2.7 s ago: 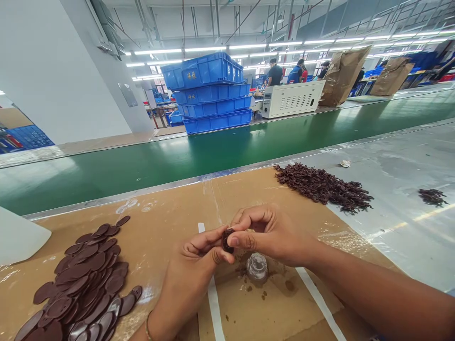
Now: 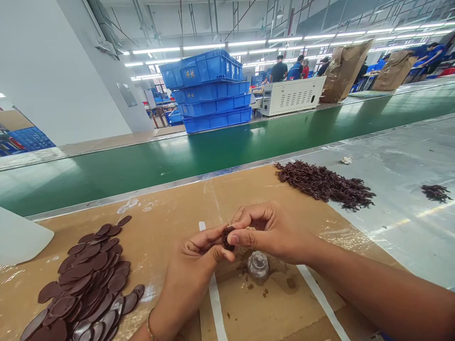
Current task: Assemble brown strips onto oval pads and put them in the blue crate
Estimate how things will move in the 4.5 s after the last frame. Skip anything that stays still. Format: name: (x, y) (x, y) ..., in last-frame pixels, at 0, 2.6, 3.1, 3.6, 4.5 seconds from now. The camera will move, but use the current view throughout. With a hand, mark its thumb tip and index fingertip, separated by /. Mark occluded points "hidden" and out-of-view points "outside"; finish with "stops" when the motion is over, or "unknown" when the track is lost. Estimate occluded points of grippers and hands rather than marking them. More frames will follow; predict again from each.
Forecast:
brown oval pad with strip: (227, 239) outside hidden hidden hidden
right hand: (227, 246)/(234, 238) outside unknown

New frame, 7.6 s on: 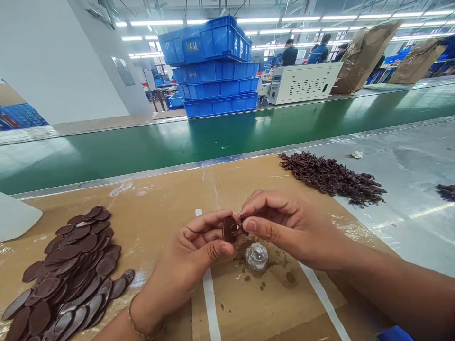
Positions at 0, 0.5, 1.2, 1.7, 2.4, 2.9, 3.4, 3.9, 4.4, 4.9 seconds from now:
brown oval pad: (230, 230) (231, 231) (228, 233) (227, 237) (225, 246) stops
small brown strip: (240, 226) (234, 229) (231, 228) (230, 232) (228, 238) stops
left hand: (235, 242)/(234, 213) (240, 242)/(235, 215) (240, 241)/(235, 219) (232, 236)/(230, 229) (231, 238)/(224, 232) (235, 241)/(223, 231) (230, 238)/(223, 233) stops
right hand: (244, 228)/(243, 226) (240, 232)/(237, 229) (233, 232)/(237, 232) (231, 236)/(238, 237) (230, 246)/(238, 247) stops

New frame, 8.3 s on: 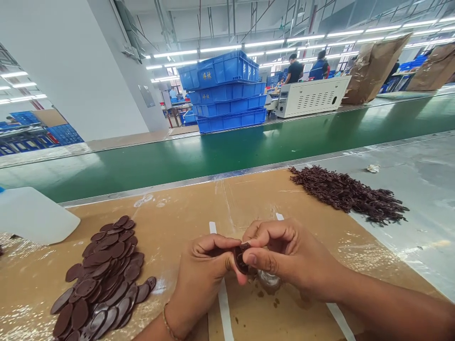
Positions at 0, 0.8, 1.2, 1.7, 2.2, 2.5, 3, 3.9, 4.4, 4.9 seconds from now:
right hand: (245, 260)/(258, 269) (246, 261)/(258, 269) (245, 260)/(257, 267) (245, 261)/(257, 268) (246, 261)/(258, 269) (245, 259)/(257, 266) (247, 271)/(259, 267) (247, 262)/(259, 267) stops

